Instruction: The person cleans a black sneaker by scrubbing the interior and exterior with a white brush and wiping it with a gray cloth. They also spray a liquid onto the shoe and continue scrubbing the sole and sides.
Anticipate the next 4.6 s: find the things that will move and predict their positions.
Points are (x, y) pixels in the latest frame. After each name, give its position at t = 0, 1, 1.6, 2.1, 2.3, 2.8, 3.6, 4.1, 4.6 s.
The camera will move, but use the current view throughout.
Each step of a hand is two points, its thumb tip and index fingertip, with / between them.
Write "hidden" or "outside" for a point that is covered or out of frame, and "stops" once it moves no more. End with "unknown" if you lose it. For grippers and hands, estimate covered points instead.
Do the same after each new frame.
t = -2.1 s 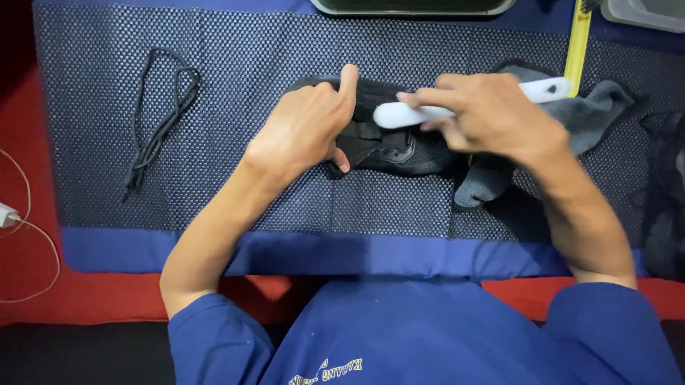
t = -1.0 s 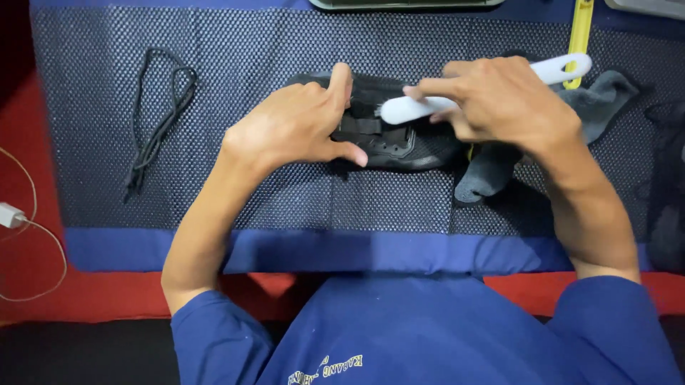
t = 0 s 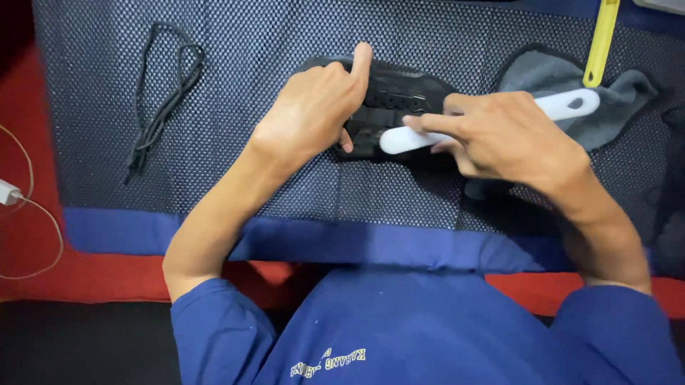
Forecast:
white brush with orange stripe: (489, 121) (518, 108) (515, 104) (462, 88) (490, 100) (446, 95) (590, 39) (569, 17) (569, 17)
gray and yellow cloth: (567, 112) (567, 112) (567, 112) (567, 112) (567, 112) (567, 112) (567, 112) (567, 112) (588, 74)
left hand: (348, 146)/(356, 65) (346, 149)/(355, 62) (347, 150)/(353, 64) (346, 150)/(356, 64) (344, 153)/(350, 74) (336, 123)/(358, 56) (345, 144)/(357, 66) (355, 144)/(348, 100) (346, 81)/(364, 79)
right hand: (445, 144)/(409, 122) (487, 145)/(437, 118) (472, 134)/(440, 113) (412, 119)/(384, 107) (448, 133)/(420, 121) (401, 127)/(368, 122) (539, 37)/(554, 10) (549, 90)/(504, 61) (499, 109)/(484, 92)

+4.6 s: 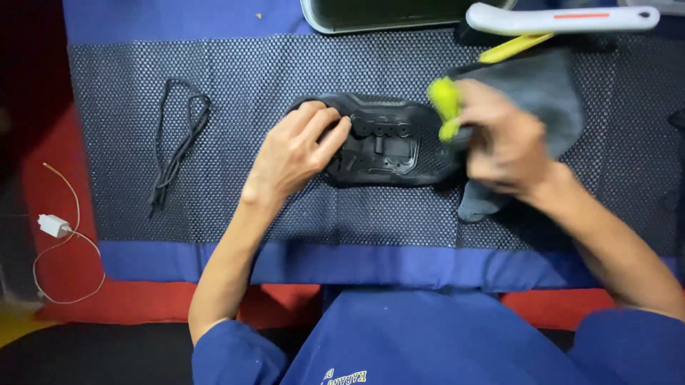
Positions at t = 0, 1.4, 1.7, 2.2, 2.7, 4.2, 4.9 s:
black sneaker without laces: (375, 141) (362, 146) (355, 147) (366, 146) (357, 141) (356, 137) (375, 142)
gray and yellow cloth: (519, 118) (473, 131) (456, 132) (495, 114) (440, 138) (434, 146) (559, 89)
left hand: (329, 120)/(344, 118) (323, 116)/(332, 120) (321, 115)/(333, 119) (336, 143)/(340, 139) (343, 161)/(340, 157) (335, 166)/(330, 165) (342, 168)/(336, 158)
right hand: (479, 133)/(459, 121) (412, 150)/(396, 131) (382, 149)/(369, 143) (521, 126)/(532, 111) (400, 195)/(389, 187) (365, 197)/(358, 190) outside/(673, 51)

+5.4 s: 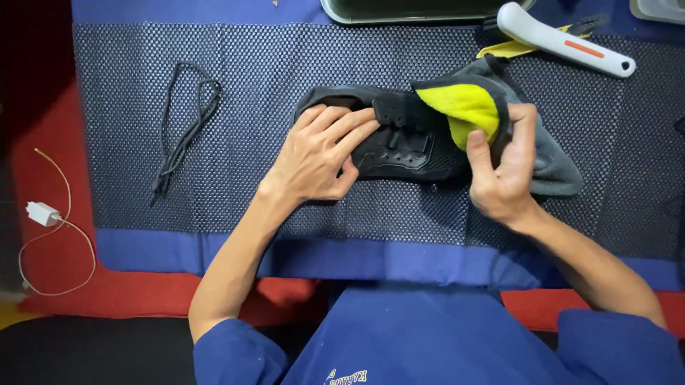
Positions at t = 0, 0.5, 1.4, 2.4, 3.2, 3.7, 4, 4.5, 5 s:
black sneaker without laces: (387, 135) (368, 120) (378, 121) (371, 129) (370, 129) (389, 134) (378, 124) (378, 128) (389, 137)
gray and yellow cloth: (498, 128) (459, 128) (475, 129) (469, 121) (467, 121) (563, 104) (470, 131) (473, 124) (557, 83)
left hand: (347, 157)/(374, 126) (347, 168)/(373, 107) (351, 159)/(380, 122) (375, 171)/(370, 123) (386, 189)/(382, 128) (388, 194)/(390, 113) (382, 193)/(387, 115) (380, 191)/(389, 108) (385, 194)/(384, 104)
right hand: (481, 131)/(492, 118) (375, 173)/(368, 164) (406, 170)/(397, 162) (411, 162)/(408, 156) (431, 160)/(426, 152) (652, 120)/(641, 92) (390, 176)/(384, 167) (393, 168)/(401, 160) (659, 80)/(664, 55)

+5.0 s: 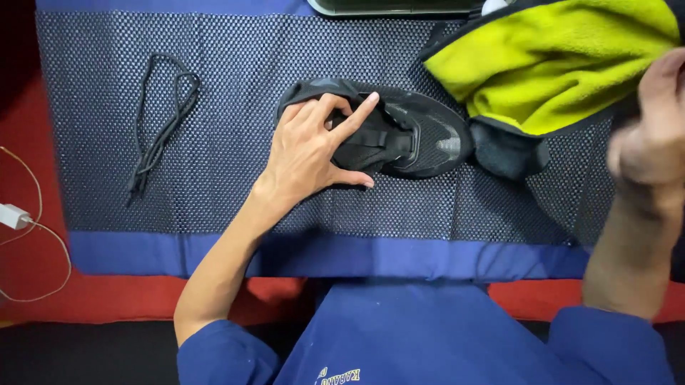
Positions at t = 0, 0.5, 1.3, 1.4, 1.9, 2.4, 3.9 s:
black sneaker without laces: (379, 129) (377, 128) (371, 125) (371, 126) (352, 121) (354, 118) (390, 125)
gray and yellow cloth: (546, 75) (478, 115) (476, 116) (473, 116) (453, 115) (450, 119) (559, 102)
left hand: (375, 188)/(373, 95) (376, 181)/(372, 129) (373, 182)/(370, 130) (373, 181)/(365, 126) (365, 185)/(354, 113) (369, 178)/(352, 110) (396, 171)/(385, 140)
right hand: (645, 71)/(651, 47) (446, 156)/(434, 142) (421, 187)/(427, 177) (421, 185)/(424, 172) (379, 169)/(383, 160) (379, 169)/(377, 154) (654, 168)/(640, 117)

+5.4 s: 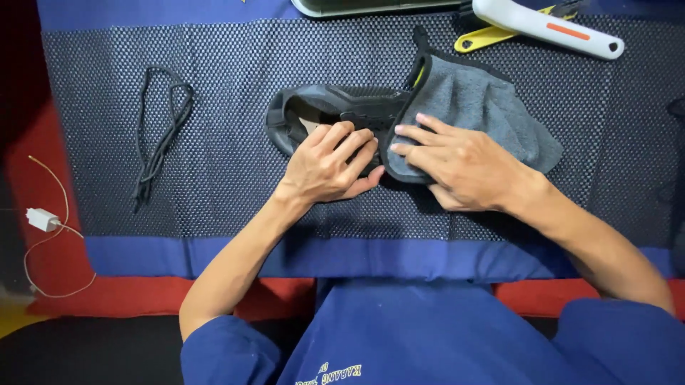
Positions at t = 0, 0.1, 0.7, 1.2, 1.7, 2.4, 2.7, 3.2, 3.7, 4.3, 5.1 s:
black sneaker without laces: (364, 126) (366, 126) (368, 130) (360, 125) (359, 127) (359, 129) (362, 129) (371, 131) (361, 137) (395, 148) (410, 67)
gray and yellow cloth: (473, 115) (474, 109) (485, 99) (514, 97) (507, 80) (493, 107) (509, 79) (524, 125) stops
left hand: (385, 171)/(373, 143) (385, 169)/(374, 144) (383, 167)/(366, 138) (375, 162)/(348, 148) (376, 161)/(350, 150) (376, 164)/(353, 149) (381, 176)/(364, 141) (316, 115)/(309, 87) (299, 81)/(315, 86) (438, 83)/(443, 93) (297, 116)/(319, 86)
right hand: (430, 175)/(411, 163) (445, 159)/(419, 144) (523, 109)/(531, 96) (573, 122)/(548, 83) (541, 131)/(526, 114) (483, 162)/(444, 124) (538, 118)/(539, 112) (495, 166)/(484, 136) (432, 198)/(422, 143) (439, 139)/(447, 59) (500, 64)/(520, 14)

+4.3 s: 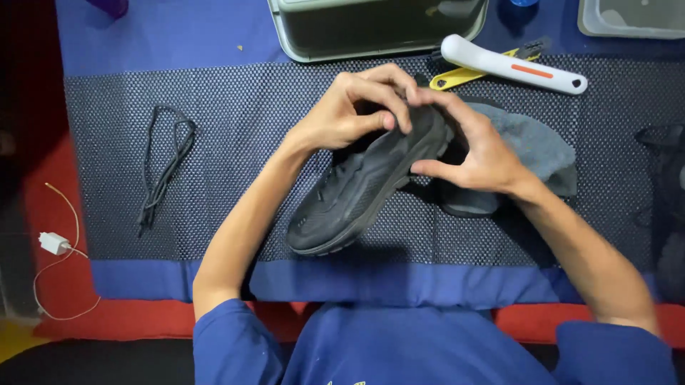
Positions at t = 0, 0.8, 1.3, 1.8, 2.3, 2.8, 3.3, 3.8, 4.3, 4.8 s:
black sneaker without laces: (369, 176) (386, 103) (387, 108) (382, 115) (379, 119) (380, 119) (380, 120) (382, 120) (386, 117) (390, 116)
blue spray bottle: (522, 2) (522, 2) (538, 19) (555, 38) (411, 228) (412, 216) (477, 199) (499, 162) outside outside
left hand: (398, 122)/(408, 128) (286, 148)/(304, 121) (323, 170)/(317, 158) (321, 176)/(323, 160) stops
right hand: (412, 167)/(415, 97) (464, 100)/(478, 58) unknown

